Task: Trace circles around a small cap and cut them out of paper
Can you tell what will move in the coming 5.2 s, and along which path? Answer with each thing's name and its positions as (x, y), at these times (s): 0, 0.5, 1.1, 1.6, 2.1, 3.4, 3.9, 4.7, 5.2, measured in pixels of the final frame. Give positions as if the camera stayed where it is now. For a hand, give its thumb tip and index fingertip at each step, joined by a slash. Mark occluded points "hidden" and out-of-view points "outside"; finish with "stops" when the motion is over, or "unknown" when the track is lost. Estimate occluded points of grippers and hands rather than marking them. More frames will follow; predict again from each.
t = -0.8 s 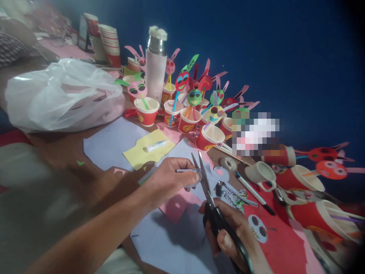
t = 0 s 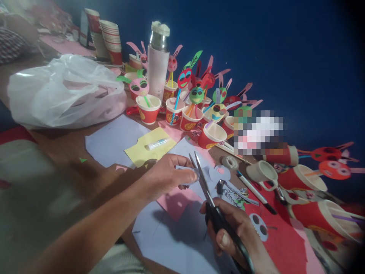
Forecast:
pale blue paper piece with traced circle: (189, 170) (191, 167) (189, 168) (188, 168) (189, 165) (186, 164) (184, 164) (186, 163) (186, 161)
left hand: (198, 177)/(197, 180) (205, 172)/(197, 178) (195, 175)/(192, 179) (194, 174)/(192, 178) (198, 173)/(191, 179) (197, 173)/(193, 179) (193, 175)/(190, 179) (198, 173)/(193, 179) (192, 170)/(190, 176)
right hand: (216, 237)/(203, 216) (218, 232)/(203, 213) (216, 234)/(201, 214) (214, 233)/(200, 208) (214, 229)/(203, 214) (214, 231)/(201, 214) (214, 233)/(200, 214) (213, 229)/(200, 212) (208, 232)/(198, 216)

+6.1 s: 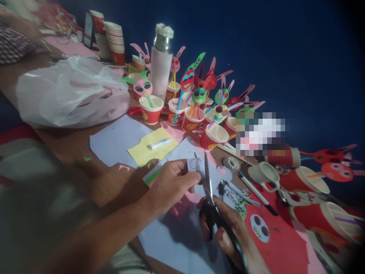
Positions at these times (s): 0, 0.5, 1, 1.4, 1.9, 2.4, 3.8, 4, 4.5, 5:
left hand: (198, 175)/(198, 182) (201, 176)/(199, 184) (200, 177)/(197, 186) (198, 179)/(195, 184) (197, 179)/(195, 184) (198, 181)/(192, 188) (194, 178)/(192, 183) (193, 179)/(192, 183) (191, 176)/(189, 182) (190, 177)/(186, 182)
right hand: (217, 230)/(205, 220) (216, 228)/(205, 221) (216, 229)/(203, 217) (214, 231)/(202, 216) (213, 233)/(201, 216) (213, 233)/(201, 217) (212, 236)/(201, 217) (211, 234)/(200, 218) (209, 237)/(200, 217) (208, 237)/(198, 221)

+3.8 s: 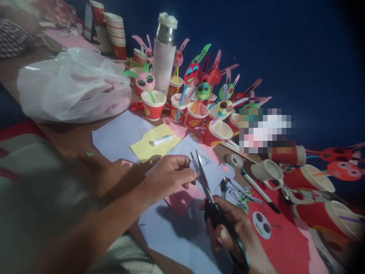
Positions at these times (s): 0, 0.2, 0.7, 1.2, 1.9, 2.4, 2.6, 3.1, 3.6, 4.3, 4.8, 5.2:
left hand: (198, 174)/(196, 179) (196, 175)/(195, 179) (194, 172)/(192, 178) (193, 173)/(189, 178) (194, 177)/(189, 182) (199, 176)/(192, 183) (199, 174)/(194, 183) (195, 174)/(193, 180) (193, 175)/(191, 180) (191, 172)/(188, 178) (191, 176)/(189, 183) (192, 177)/(190, 183)
right hand: (216, 232)/(203, 213) (214, 230)/(203, 214) (213, 232)/(202, 213) (212, 233)/(201, 217) (213, 234)/(204, 220) (212, 230)/(201, 214) (214, 228)/(202, 212) (211, 233)/(200, 214) (210, 231)/(200, 217) (209, 234)/(200, 218) (210, 233)/(200, 217) (212, 232)/(201, 221)

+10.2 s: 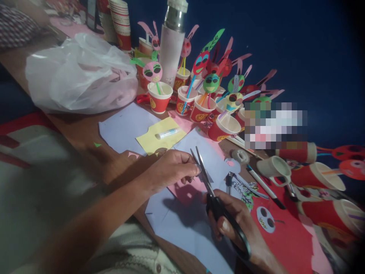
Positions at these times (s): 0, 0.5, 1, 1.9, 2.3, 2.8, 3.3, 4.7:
black-handled scissors: (212, 193) (212, 195) (214, 195) (226, 180) (238, 178) (312, 177) hidden (277, 194)
pale blue paper piece with traced circle: (206, 177) (206, 177) (206, 177) (206, 177) (206, 177) (206, 177) (206, 177) (219, 179)
small pale blue paper circle: (198, 169) (196, 169) (195, 168) (195, 165) (195, 167) (214, 180) (232, 159) hidden
left hand: (201, 171)/(195, 175) (199, 172)/(195, 176) (198, 171)/(193, 177) (196, 169)/(204, 164) (196, 165)/(201, 163) (216, 177)/(215, 179) (233, 159)/(233, 163) (199, 178)/(202, 172)
right hand: (217, 221)/(207, 211) (213, 225)/(206, 210) (215, 225)/(209, 212) (229, 194)/(217, 191) (241, 190)/(228, 185) (326, 203)/(286, 185) unknown

